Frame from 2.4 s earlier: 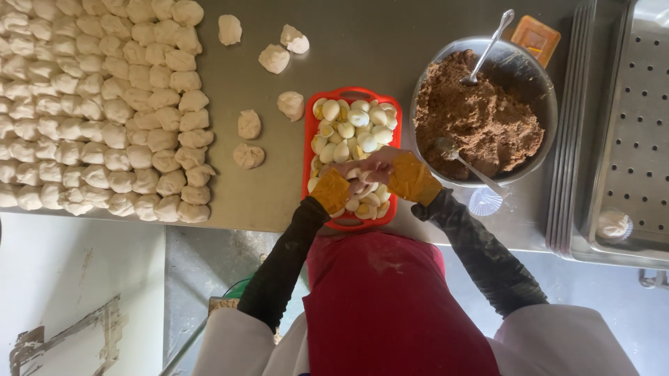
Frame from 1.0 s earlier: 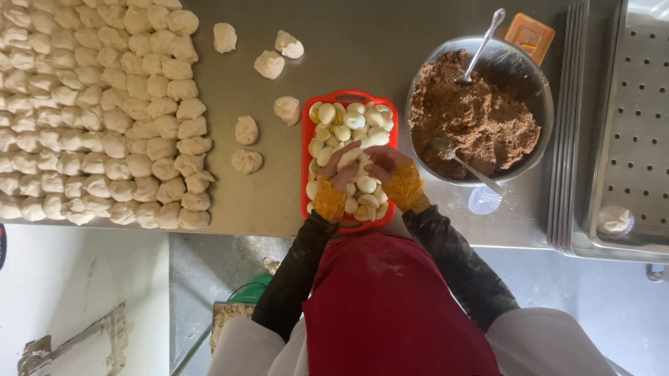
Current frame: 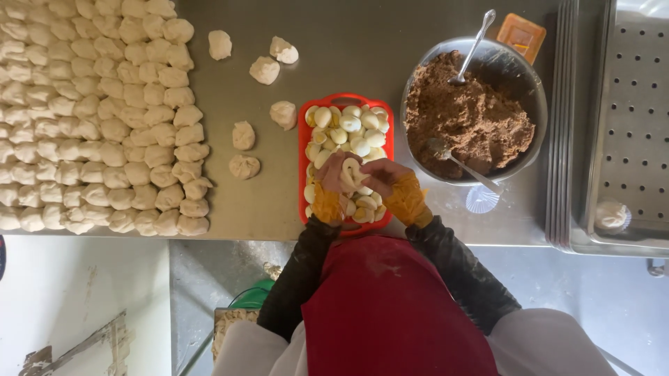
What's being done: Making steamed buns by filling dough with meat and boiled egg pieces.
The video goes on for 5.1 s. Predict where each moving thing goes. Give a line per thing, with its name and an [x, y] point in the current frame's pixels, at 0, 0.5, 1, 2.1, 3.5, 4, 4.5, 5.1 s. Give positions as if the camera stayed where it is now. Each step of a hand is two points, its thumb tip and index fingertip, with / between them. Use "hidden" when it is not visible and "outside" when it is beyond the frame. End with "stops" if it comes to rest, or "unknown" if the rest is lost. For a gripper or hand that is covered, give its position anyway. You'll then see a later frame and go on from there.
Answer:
white filled dough bun: [351, 173] [352, 176] [349, 165] [352, 176] hidden [447, 213] [463, 209] [487, 205]
stack of white paper liners: [482, 198] [482, 198] [482, 198] [482, 198] [492, 197] [470, 232] [446, 229] [495, 225]
left hand: [345, 164]/[356, 161] [357, 168]/[355, 155] [326, 145]/[356, 153] [351, 160]/[364, 160] [444, 248]/[443, 237] [450, 211]/[451, 198] [438, 223]/[441, 210] [485, 209]/[491, 197]
right hand: [366, 182]/[366, 165] [364, 184]/[364, 172] [364, 174]/[365, 164] [362, 177]/[359, 170] [469, 203]/[474, 189] [483, 227]/[487, 207] [496, 220]/[495, 203] [512, 220]/[529, 202]

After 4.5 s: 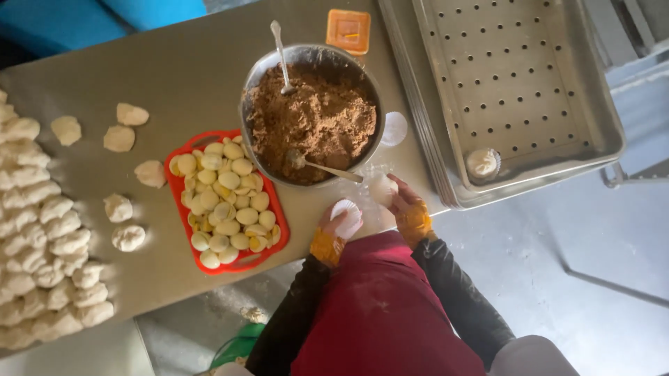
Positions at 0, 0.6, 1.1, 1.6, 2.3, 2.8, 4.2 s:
white filled dough bun: [383, 189] [394, 178] [513, 144] [513, 156] [536, 148] stops
white dough piece for a bun: [129, 238] [129, 238] [129, 238] [129, 238] [129, 238] [138, 229] [278, 193]
stack of white paper liners: [345, 218] [376, 199] [374, 202] [365, 189] [387, 178] stops
single white paper liner: hidden hidden [532, 141] [542, 148] [519, 152] stops
left hand: [344, 214]/[346, 200] [370, 186]/[379, 171] [369, 199]/[366, 185] [359, 190]/[350, 185] [233, 242]/[225, 241] [147, 214]/[122, 225] [309, 200]/[315, 198]
right hand: [392, 191]/[388, 175] [395, 187]/[400, 165] [515, 149]/[542, 130] [528, 146]/[533, 132] [349, 222]/[338, 212] [284, 244]/[274, 233] [273, 129]/[278, 129]

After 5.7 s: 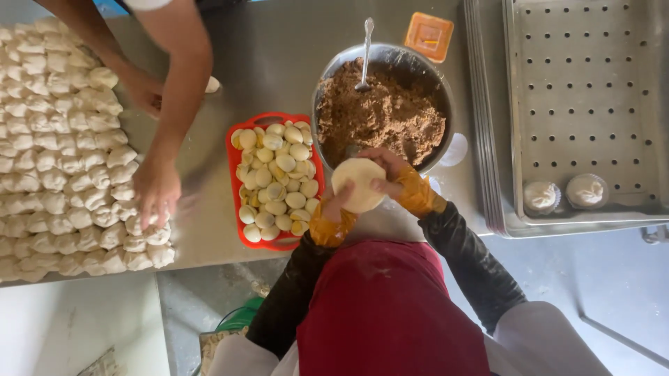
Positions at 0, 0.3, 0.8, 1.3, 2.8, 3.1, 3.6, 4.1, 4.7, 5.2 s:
white dough piece for a bun: [359, 185] [358, 186] [325, 203] [314, 193] [333, 191] [333, 185] [349, 152] [350, 155] [348, 165] [356, 172]
metal spoon with plain handle: [374, 169] [374, 169] [374, 169] [391, 166] [408, 166] [407, 151] [392, 168] [411, 159] [408, 162] [392, 157]
left hand: [354, 188]/[363, 177] [349, 190]/[359, 179] [323, 211]/[325, 196] [323, 200]/[328, 186] [339, 205]/[344, 191] [337, 189]/[342, 174] [348, 150]/[356, 139] [352, 157]/[355, 146] [345, 168]/[351, 153] [355, 177]/[359, 155]
right hand: [371, 175]/[357, 159] [372, 180]/[361, 156] [361, 114]/[347, 100] [416, 197]/[409, 173] [437, 171]/[415, 156] [431, 158]/[419, 152] [416, 193]/[396, 168] [428, 183]/[412, 159] [428, 182]/[426, 168] [385, 174]/[378, 166]

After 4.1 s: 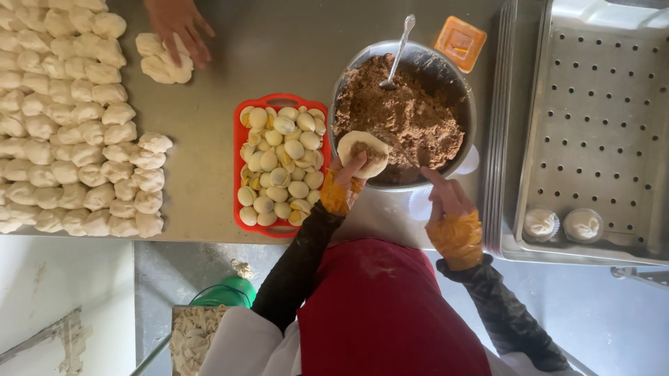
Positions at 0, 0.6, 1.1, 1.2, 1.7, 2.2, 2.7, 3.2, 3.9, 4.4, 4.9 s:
white dough piece for a bun: [363, 155] [357, 166] [366, 175] [362, 176] [353, 187] [324, 197] [281, 217] [250, 217] [256, 201] [275, 194] [265, 201]
metal spoon with plain handle: [423, 167] [417, 168] [402, 164] stops
boiled egg piece: hidden hidden hidden hidden hidden hidden hidden [299, 163] [302, 173] [270, 184] [272, 185]
left hand: [361, 156]/[365, 145] [353, 167]/[361, 151] [362, 177]/[369, 155] [363, 178]/[369, 157] [351, 188]/[356, 166] [337, 205]/[332, 184] [274, 211]/[285, 205] [237, 211]/[254, 200] [251, 196]/[263, 187] [257, 178]/[278, 183] [255, 189]/[269, 182]
right hand: [438, 195]/[425, 168] [434, 192]/[434, 177] [394, 178]/[388, 169] [389, 180]/[383, 175] [379, 181]/[372, 172] [346, 193]/[343, 186] [303, 204]/[298, 198] [294, 170]/[298, 156] [301, 168]/[302, 161] [274, 183]/[276, 178] [274, 189]/[276, 182]

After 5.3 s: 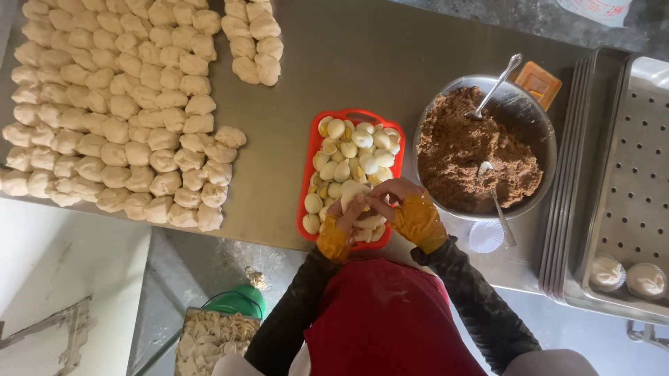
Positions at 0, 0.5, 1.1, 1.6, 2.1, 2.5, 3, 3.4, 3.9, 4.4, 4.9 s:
white dough piece for a bun: [362, 211] [363, 199] [365, 202] [364, 203] [369, 203] [369, 204] [363, 196] [357, 199] [362, 193] [358, 190] [356, 186]
left hand: [360, 195]/[372, 198] [360, 191]/[370, 183] [369, 199]/[373, 186] [373, 207]/[373, 194] [376, 207]/[378, 185] [373, 209]/[370, 178] [355, 198]/[353, 174] [354, 194]/[355, 176] [362, 194]/[362, 168] [361, 196]/[354, 168] [356, 198]/[353, 168]
right hand: [369, 200]/[372, 192] [389, 200]/[388, 188] [385, 200]/[381, 192] [386, 205]/[383, 197] [382, 206]/[383, 192] [380, 203]/[377, 186] [383, 200]/[387, 184] [373, 209]/[375, 198] [377, 200]/[378, 190] [375, 199]/[378, 189] [370, 195]/[373, 176]

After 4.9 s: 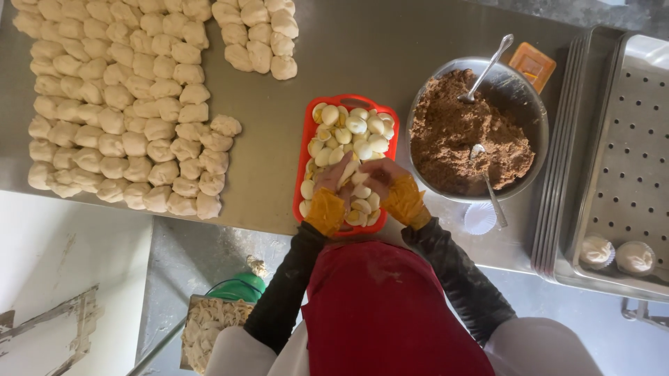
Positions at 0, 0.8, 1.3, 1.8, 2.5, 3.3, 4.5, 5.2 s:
white dough piece for a bun: [352, 173] [353, 180] [352, 181] [351, 175] [356, 178] [353, 185] [478, 230] [463, 231]
stack of white paper liners: [479, 217] [479, 217] [479, 217] [479, 217] [479, 217] [479, 217] [479, 217] [448, 239]
left hand: [353, 185]/[349, 155] [327, 167]/[354, 162] [342, 164]/[356, 161] [320, 167]/[351, 162] [338, 154]/[358, 167] [340, 157]/[358, 167] [410, 233]/[410, 229] [420, 216]/[431, 214]
right hand: [367, 183]/[369, 163] [365, 185]/[370, 168] [364, 189]/[362, 180] [365, 185]/[368, 172] [367, 186]/[367, 176] [361, 192]/[360, 184] [476, 243]/[481, 227] [465, 241]/[472, 224]

